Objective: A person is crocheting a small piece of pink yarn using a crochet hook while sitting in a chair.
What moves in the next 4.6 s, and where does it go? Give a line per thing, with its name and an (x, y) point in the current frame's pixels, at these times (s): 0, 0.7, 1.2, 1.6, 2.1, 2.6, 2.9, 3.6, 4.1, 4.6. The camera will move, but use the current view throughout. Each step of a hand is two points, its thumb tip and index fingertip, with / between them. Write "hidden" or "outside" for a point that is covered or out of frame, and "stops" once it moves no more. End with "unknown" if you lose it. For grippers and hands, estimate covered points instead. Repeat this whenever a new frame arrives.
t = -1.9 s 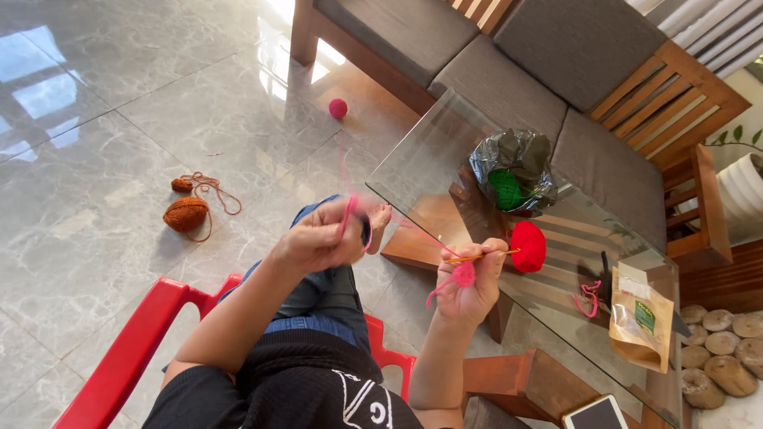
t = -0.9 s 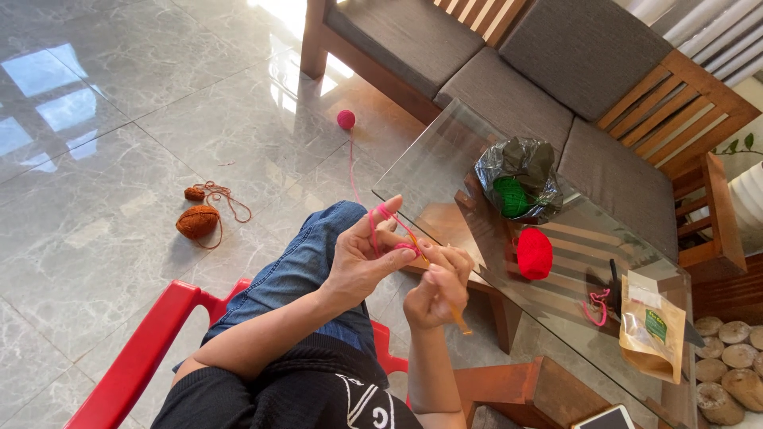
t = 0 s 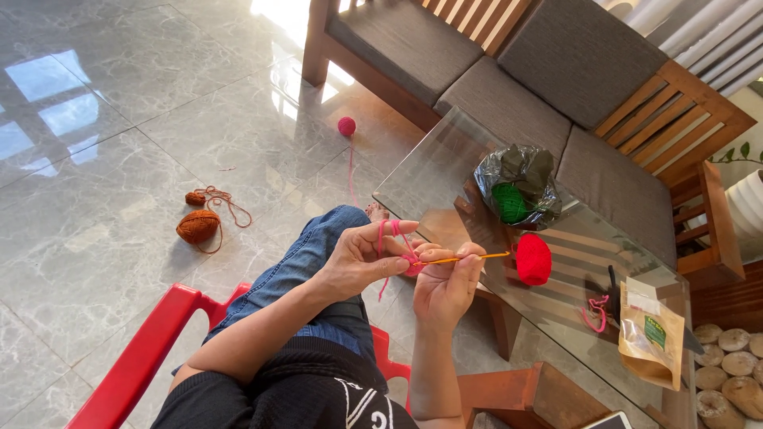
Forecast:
orange-gold crochet hook: (463, 259) (474, 284) (442, 302) (435, 296) (438, 277) (466, 296) (459, 297) (468, 291) (460, 267) (469, 268)
small pink crochet piece: (412, 266) (411, 266) (414, 244) (415, 244) (415, 255) (408, 260) (410, 253) (406, 261) (411, 259) (410, 250)
left hand: (412, 266)/(417, 219) (415, 268)/(416, 226) (419, 250)/(412, 218) (418, 253)/(405, 207) (418, 261)/(411, 209) (408, 262)/(415, 224) (410, 253)/(415, 238) (406, 257)/(414, 248) (416, 262)/(408, 242) (408, 252)/(406, 229)
right hand: (476, 260)/(463, 255) (475, 284)/(466, 277) (432, 295)/(433, 282) (422, 288)/(430, 279) (434, 284)/(434, 272) (463, 283)/(456, 282) (446, 270)/(431, 272) (462, 277)/(452, 287) (464, 268)/(458, 267) (474, 269)/(468, 268)

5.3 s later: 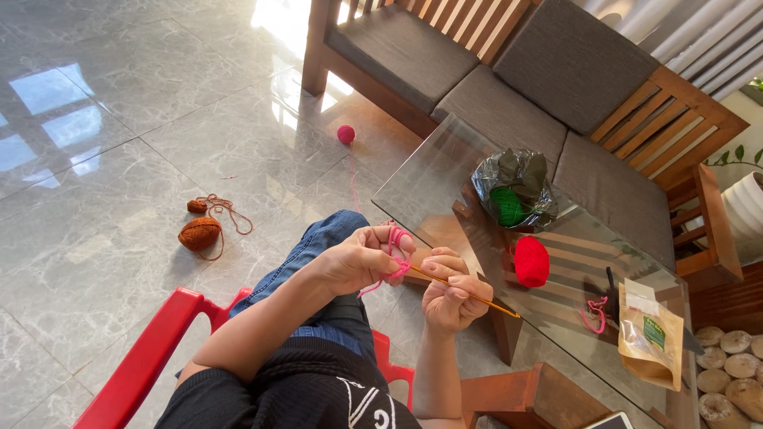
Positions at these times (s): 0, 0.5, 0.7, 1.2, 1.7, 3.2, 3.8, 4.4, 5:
orange-gold crochet hook: (463, 291) (453, 264) (453, 264) (466, 268) (464, 289) (458, 287) (448, 294) (427, 298) (425, 305)
small pink crochet piece: (398, 267) (414, 264) (413, 262) (409, 253) (406, 253) (424, 259) (422, 253) (411, 251) (414, 250)
left hand: (396, 271)/(411, 246) (424, 271)/(417, 243) (423, 269)/(414, 239) (413, 259)/(406, 238) (415, 255)/(415, 247) (426, 267)/(417, 223) (377, 216)/(387, 236) (412, 258)/(399, 206) (417, 257)/(396, 200)
right hand: (462, 298)/(453, 287) (463, 265)/(453, 261) (461, 265)/(454, 262) (472, 268)/(463, 267) (459, 286)/(452, 281) (451, 288)/(452, 280) (439, 292)/(443, 285) (415, 289)/(417, 288) (412, 300)/(418, 295)

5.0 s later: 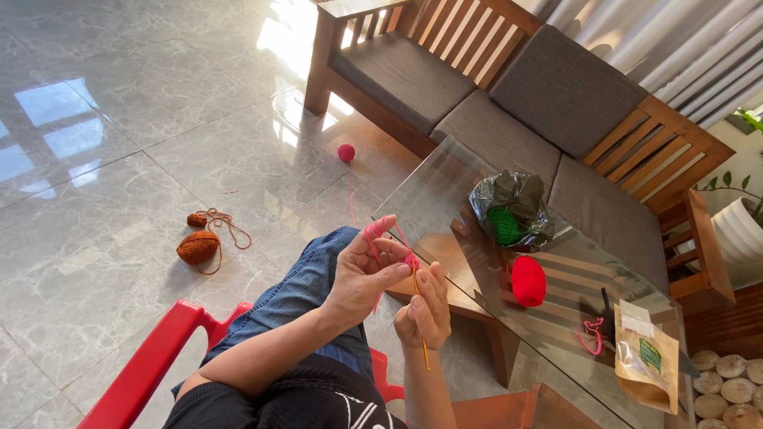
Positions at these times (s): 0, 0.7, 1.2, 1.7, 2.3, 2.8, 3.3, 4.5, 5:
orange-gold crochet hook: (421, 317) (419, 310) (445, 287) (449, 288) (449, 307) (454, 284) (424, 277) (457, 300) (447, 291)
left hand: (414, 269)/(394, 214) (394, 246)/(393, 220) (399, 261)/(391, 211) (399, 267)/(394, 234) (403, 262)/(403, 258) (401, 265)/(406, 264) (397, 256)/(397, 260) (403, 266)/(385, 264) (405, 265)/(392, 270)
right hand: (408, 312)/(413, 307) (410, 302)/(407, 300) (451, 294)/(444, 283) (448, 286)/(440, 277) (433, 293)/(434, 286) (446, 276)/(436, 274) (412, 263)/(410, 263) (457, 301)/(453, 290) (443, 290)/(440, 282)

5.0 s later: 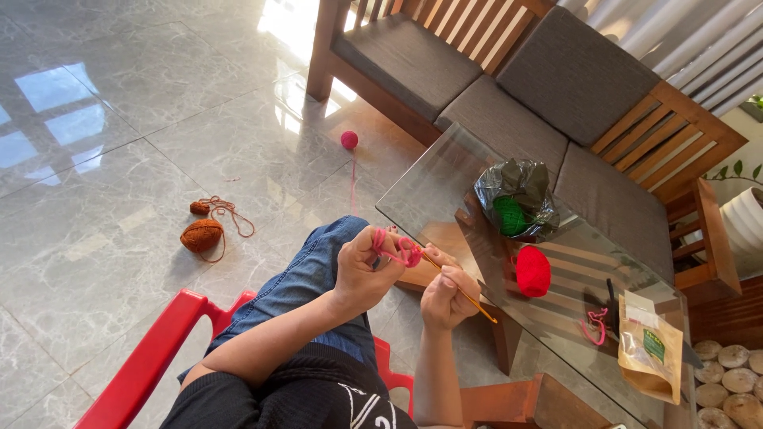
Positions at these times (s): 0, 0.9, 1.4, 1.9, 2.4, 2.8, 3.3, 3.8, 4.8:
orange-gold crochet hook: (453, 281) (466, 278) (451, 289) (441, 292) (459, 285) (445, 294) (443, 286) (459, 269) (464, 304)
small pink crochet piece: (410, 254) (444, 264) (436, 267) (424, 271) (426, 273) (419, 275) (427, 276) (416, 276) (414, 259)
left hand: (410, 255)/(397, 259) (356, 251)/(366, 281) (400, 257)/(389, 269) (433, 278)/(423, 209) (406, 265)/(418, 228) (427, 291)/(427, 227) (429, 282)/(412, 212) (419, 283)/(422, 222) (416, 264)/(425, 244)
right hand: (449, 280)/(445, 272) (466, 274)/(462, 269) (448, 281)/(447, 278) (431, 290)/(436, 281) (458, 287)/(454, 279) (438, 294)/(436, 285) (435, 282)/(440, 279) (475, 272)/(459, 268) (456, 305)/(449, 292)

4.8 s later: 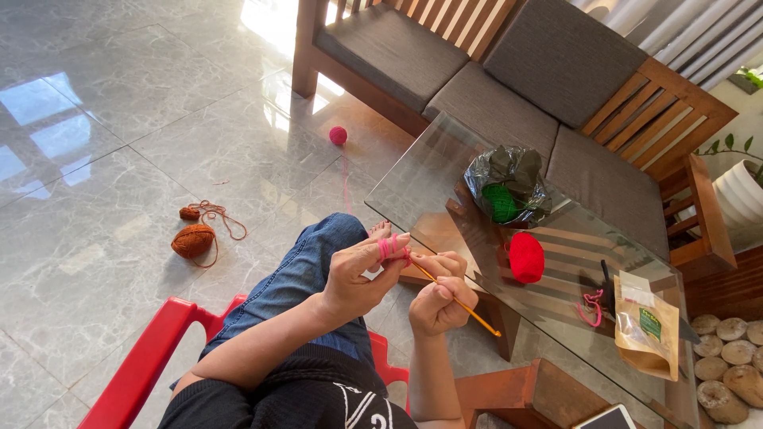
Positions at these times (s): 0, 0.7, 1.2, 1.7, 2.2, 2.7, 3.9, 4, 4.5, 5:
orange-gold crochet hook: (453, 297) (432, 294) (411, 264) (392, 225) (384, 224) (399, 217) stops
small pink crochet piece: (401, 254) (396, 246) (385, 231) (376, 215) (369, 199) (365, 202) (361, 210) (359, 210) (358, 211) (350, 220)
left hand: (403, 259)/(410, 238) (404, 255)/(392, 210) (393, 241)/(379, 205) (383, 224)/(366, 183) (373, 208)/(361, 174) (366, 206)/(364, 180) (362, 210)/(359, 192) (361, 210)/(358, 192) (361, 212)/(360, 193) (354, 219)/(359, 201)
right hand: (444, 299)/(438, 285) (423, 295)/(424, 280) (404, 263)/(404, 255) (383, 226)/(385, 222) (375, 227)/(380, 220) (395, 216)/(392, 216) (402, 213)/(399, 215) (401, 213)/(396, 215) (404, 221)/(398, 222) (393, 221)/(388, 218)

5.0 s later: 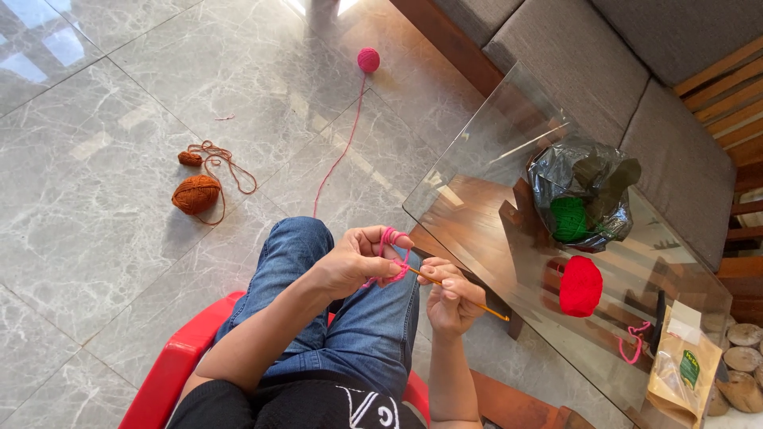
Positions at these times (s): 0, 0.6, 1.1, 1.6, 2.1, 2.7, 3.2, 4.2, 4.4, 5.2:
orange-gold crochet hook: (455, 292) (441, 268) (449, 274) (428, 291) (456, 292) (464, 295) (450, 322) (472, 290) (470, 285) (467, 298)
small pink crochet piece: (395, 271) (415, 269) (418, 267) (419, 270) (414, 267) (411, 270) (401, 276) (407, 277) stops
left hand: (400, 271)/(408, 242) (420, 273)/(418, 240) (425, 275)/(417, 232) (423, 272)/(415, 235) (414, 271)/(408, 230) (413, 275)/(411, 236) (405, 278)/(416, 249) (413, 280)/(417, 265) (414, 279)/(413, 256) (416, 278)/(411, 264)
right hand: (454, 297)/(447, 288) (457, 270)/(448, 269) (451, 275)/(444, 271) (420, 276)/(420, 281) (451, 290)/(443, 278) (460, 298)/(455, 287) (437, 324)/(436, 314) (471, 290)/(463, 285) (472, 285)/(463, 281) (465, 298)/(461, 289)

